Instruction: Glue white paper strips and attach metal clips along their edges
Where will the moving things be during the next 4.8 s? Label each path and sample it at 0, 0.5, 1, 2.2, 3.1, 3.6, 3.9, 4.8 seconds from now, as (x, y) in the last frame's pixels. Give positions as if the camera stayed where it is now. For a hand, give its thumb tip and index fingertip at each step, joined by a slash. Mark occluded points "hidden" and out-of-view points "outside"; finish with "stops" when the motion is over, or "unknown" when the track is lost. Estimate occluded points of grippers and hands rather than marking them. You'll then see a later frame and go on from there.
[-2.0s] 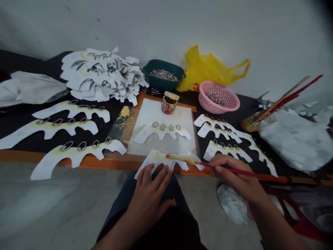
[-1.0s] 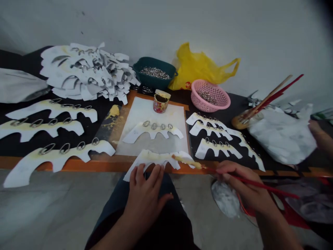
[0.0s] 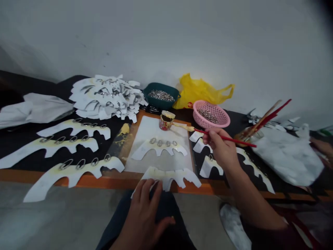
red-handled glue brush: (213, 135) (187, 114) (192, 116) (206, 131) (197, 169) (195, 169) (193, 168) (205, 174)
left hand: (167, 211)/(163, 183) (169, 153)/(164, 136) (174, 141)/(170, 126) (154, 189)/(159, 172) (164, 214)/(169, 190) (166, 222)/(170, 192) (165, 222)/(170, 190) (169, 222)/(173, 190)
right hand: (212, 132)/(209, 133) (180, 112)/(181, 117) (180, 113)/(181, 118) (210, 128)/(211, 131) (202, 168)/(198, 168) (196, 169)/(194, 171) (195, 167)/(193, 169) (205, 172)/(201, 175)

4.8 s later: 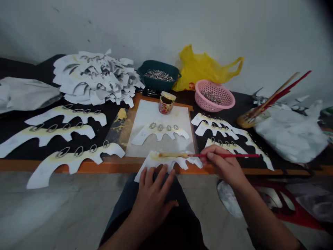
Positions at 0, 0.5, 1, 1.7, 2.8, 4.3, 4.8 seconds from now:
red-handled glue brush: (208, 156) (220, 156) (226, 164) (243, 174) hidden (194, 130) (196, 127)
left hand: (173, 199)/(175, 172) (171, 199)/(175, 173) (172, 198)/(176, 171) (171, 196)/(175, 171) (166, 203)/(174, 174) unknown
right hand: (208, 153)/(204, 156) (214, 153)/(211, 157) (223, 165)/(219, 166) (235, 175)/(229, 174) unknown

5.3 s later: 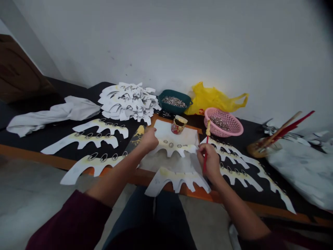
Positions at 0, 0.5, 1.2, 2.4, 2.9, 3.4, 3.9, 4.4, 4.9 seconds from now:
red-handled glue brush: (207, 146) (205, 147) (173, 109) (209, 174) (211, 174) (218, 180) (216, 176) (210, 160) (221, 151)
white paper strip with metal clips: (173, 147) (168, 150) (156, 123) (157, 126) stops
white paper strip with glued edge: (177, 178) (177, 178) (177, 178) (177, 176) (179, 177) (180, 178) (181, 174) (177, 158) (176, 159)
left hand: (155, 143)/(156, 131) (147, 145)/(149, 133) (144, 123)/(143, 114) (148, 127)/(141, 115) (159, 183)/(162, 168) (159, 181)/(158, 164) (167, 174)/(163, 157) (160, 157)/(155, 143) (156, 161)/(158, 146)
right hand: (200, 152)/(200, 152) (198, 154)/(197, 157) (171, 118)/(169, 122) (202, 184)/(203, 186) (204, 182)/(205, 185) (210, 188)/(210, 191) (210, 186)/(207, 188) (205, 165)/(203, 167) (228, 150)/(214, 150)

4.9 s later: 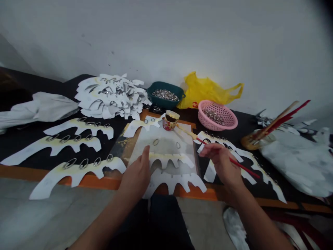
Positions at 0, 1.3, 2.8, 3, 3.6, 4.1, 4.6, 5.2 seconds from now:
red-handled glue brush: (214, 149) (221, 121) (201, 151) (221, 136) (212, 124) (188, 162) (198, 162) (197, 163)
left hand: (145, 163)/(147, 147) (177, 144)/(175, 131) (140, 171)/(146, 167) (140, 170)/(146, 166) (142, 174)/(148, 163) (154, 183)/(155, 167) (159, 184)/(157, 165) (170, 197)/(168, 168)
right hand: (223, 149)/(207, 149) (223, 108)/(207, 121) (210, 152)/(207, 150) (222, 138)/(222, 135) (221, 132)/(221, 129) (189, 161)/(185, 160) (197, 161)/(193, 161) (198, 163)/(194, 164)

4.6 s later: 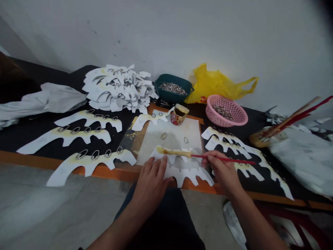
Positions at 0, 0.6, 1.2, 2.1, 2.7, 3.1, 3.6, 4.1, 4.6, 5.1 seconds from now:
red-handled glue brush: (208, 157) (208, 158) (214, 155) (221, 167) (239, 174) (238, 175) (236, 163) (204, 140) stops
left hand: (168, 177)/(166, 158) (178, 189)/(177, 162) (179, 189)/(177, 162) (179, 188)/(176, 162) (180, 188)/(177, 162) (178, 187)/(176, 162) (179, 190)/(177, 162) stops
right hand: (207, 155)/(202, 156) (208, 158)/(204, 158) (210, 154)/(205, 154) (220, 168)/(214, 168) (232, 172)/(228, 172) (233, 172)/(228, 173) (238, 160)/(232, 158) (191, 140)/(189, 147) (190, 143)/(186, 149) (204, 135)/(202, 139)

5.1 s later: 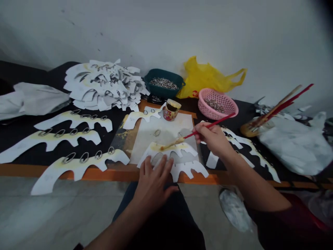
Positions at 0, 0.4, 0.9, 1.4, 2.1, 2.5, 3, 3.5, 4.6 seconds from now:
red-handled glue brush: (198, 132) (199, 139) (194, 142) (203, 163) (214, 178) (220, 180) (216, 177) (218, 159) (202, 154)
left hand: (175, 186)/(173, 159) (176, 191)/(175, 161) (158, 170)/(157, 160) (159, 172)/(156, 168) (160, 175)/(156, 173) stops
right hand: (197, 128)/(195, 132) (201, 133)/(199, 140) (201, 137)/(203, 141) (212, 158)/(209, 162) (210, 179)/(205, 179) (210, 177)/(204, 178) (208, 175)/(203, 176) (223, 156)/(217, 156) (208, 150)/(204, 154)

